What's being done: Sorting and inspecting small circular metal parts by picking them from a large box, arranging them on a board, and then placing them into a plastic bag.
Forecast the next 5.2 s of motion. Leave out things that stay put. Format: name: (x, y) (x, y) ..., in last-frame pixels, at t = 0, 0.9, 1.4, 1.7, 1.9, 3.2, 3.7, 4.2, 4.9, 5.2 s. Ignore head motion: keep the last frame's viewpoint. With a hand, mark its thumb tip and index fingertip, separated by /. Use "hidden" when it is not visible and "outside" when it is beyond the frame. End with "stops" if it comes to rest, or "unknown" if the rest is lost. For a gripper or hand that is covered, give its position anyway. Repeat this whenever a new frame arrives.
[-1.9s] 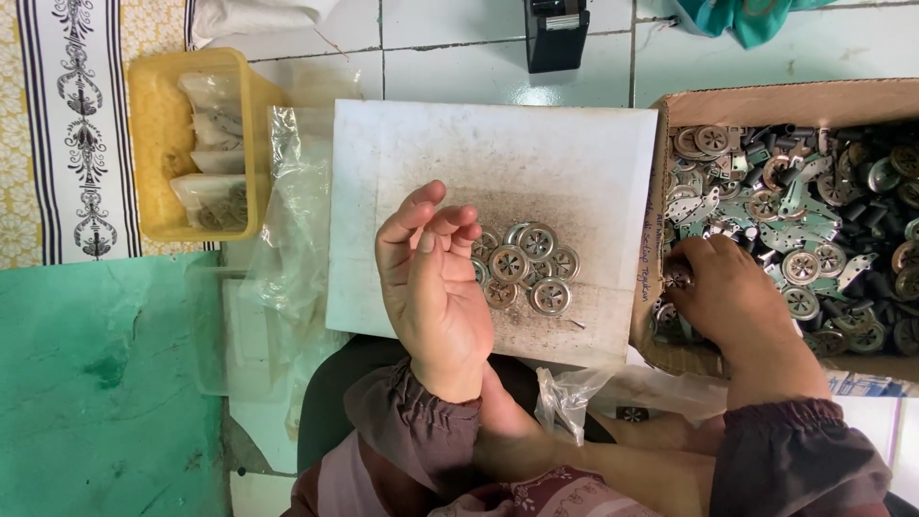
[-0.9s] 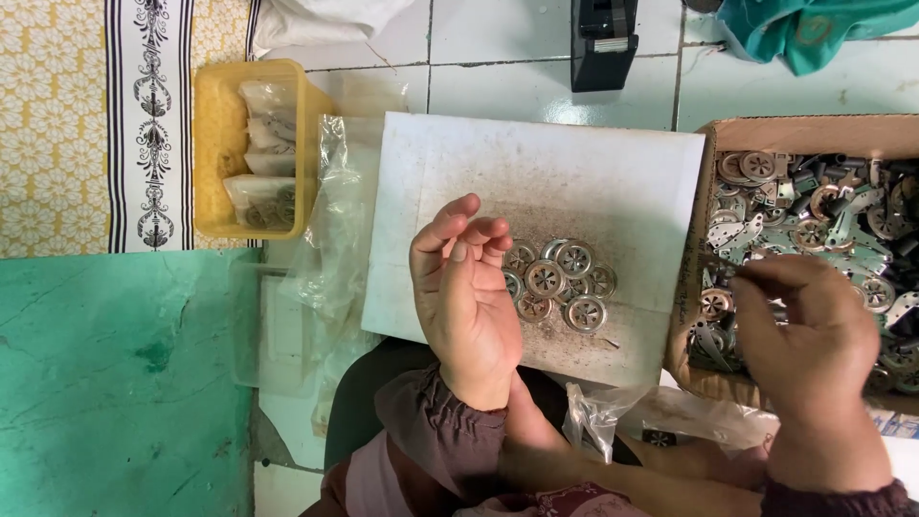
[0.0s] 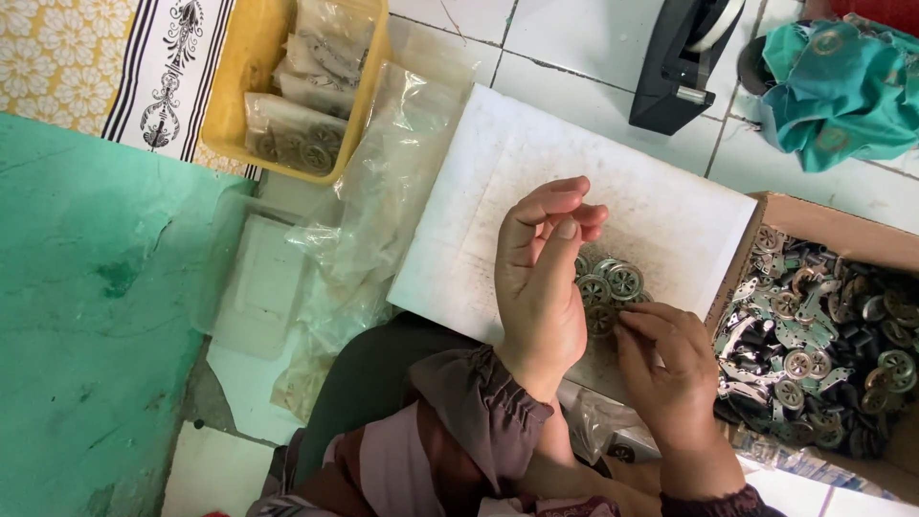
round slotted metal disc: (626, 316) (617, 332) (618, 331) (620, 330) (618, 328) hidden hidden hidden hidden hidden
left hand: (575, 230)/(574, 203) (599, 234)/(602, 208) (612, 244)/(614, 215) (629, 254)/(631, 223) (632, 258)/(635, 224) (649, 272)/(650, 240) (667, 282)/(672, 250) (677, 296)/(689, 262) (694, 311)/(710, 279) (710, 323)/(728, 292)
right hand: (622, 332)/(628, 318) (610, 356)/(625, 327) (611, 356)/(628, 322) (616, 350)/(631, 316) (616, 349)/(632, 316) (628, 335)/(635, 319) (629, 332)/(635, 317) (629, 332)/(640, 314) (633, 328)/(640, 313) (646, 320)/(645, 309)

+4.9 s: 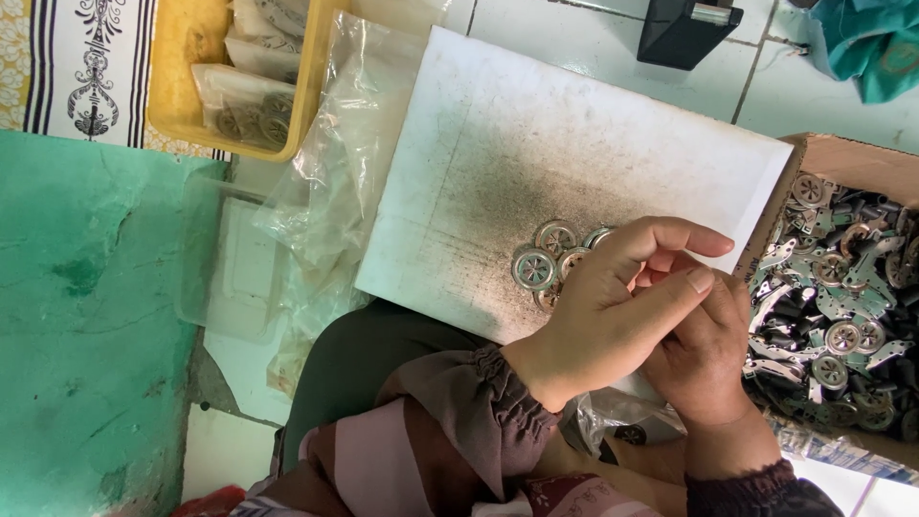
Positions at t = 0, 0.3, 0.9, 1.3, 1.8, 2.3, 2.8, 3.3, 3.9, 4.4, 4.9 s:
left hand: (698, 287)/(720, 248) (716, 301)/(741, 263) (709, 308)/(753, 284) (699, 290)/(723, 265) (695, 293)/(716, 267) (694, 292)/(715, 265) (696, 298)/(719, 267) (703, 298)/(727, 267) (708, 300)/(732, 271) stops
right hand: (636, 299)/(642, 283) (650, 291)/(648, 280) (655, 300)/(659, 286) (638, 302)/(645, 282) (635, 305)/(639, 281) (634, 304)/(639, 279) stops

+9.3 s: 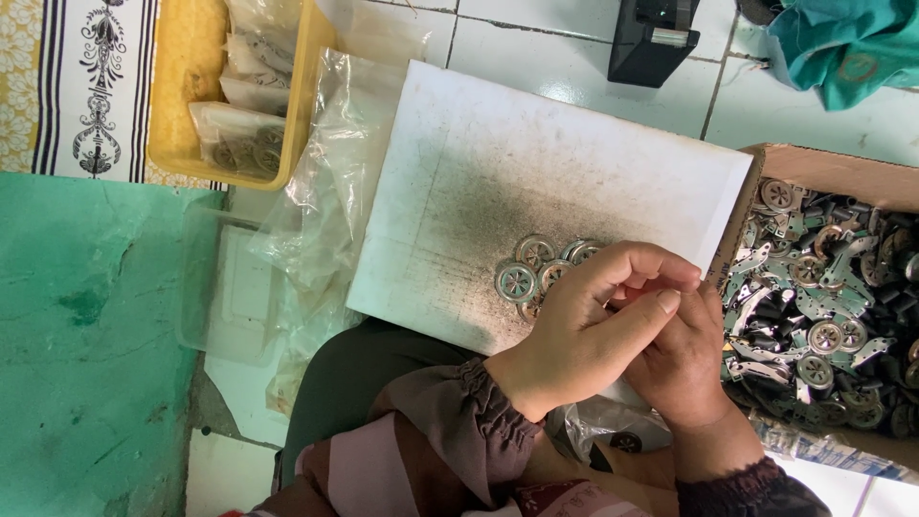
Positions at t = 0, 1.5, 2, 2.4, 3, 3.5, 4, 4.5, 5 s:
left hand: (667, 308)/(688, 279) (641, 317)/(654, 289) (648, 329)/(657, 299) (652, 337)/(661, 302) (653, 346)/(664, 310) (655, 354)/(655, 318) (659, 356)/(656, 323) (657, 355)/(664, 320) (659, 355)/(666, 321)
right hand: (616, 311)/(622, 290) (614, 333)/(632, 285) (731, 306)/(740, 275) (700, 324)/(699, 294) (684, 319)/(692, 299) (676, 315)/(689, 295) (673, 312)/(685, 291) (673, 317)/(685, 296) (677, 320)/(690, 295)

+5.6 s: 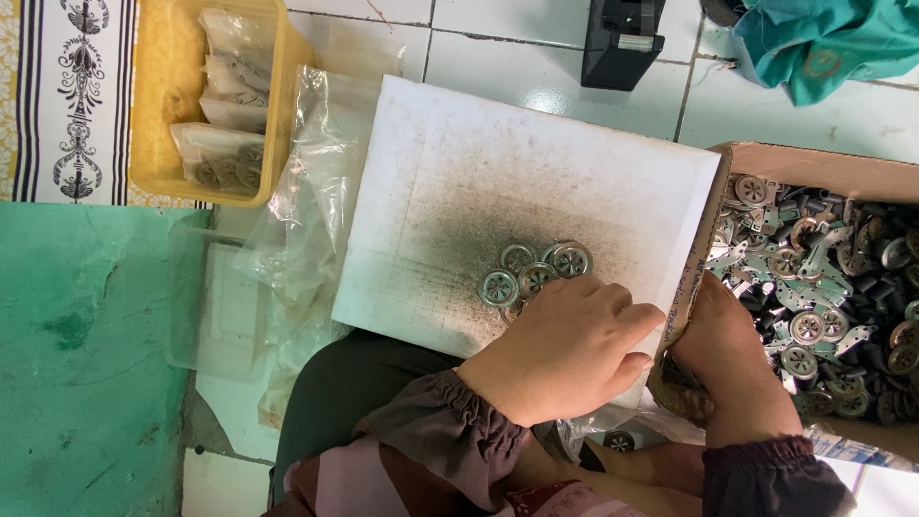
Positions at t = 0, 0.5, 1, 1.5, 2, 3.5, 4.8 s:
left hand: (640, 353)/(639, 328) (639, 353)/(637, 330) (641, 355)/(638, 333) (645, 361)/(644, 332) (661, 371)/(667, 320) (652, 364)/(664, 316) (648, 374)/(668, 325)

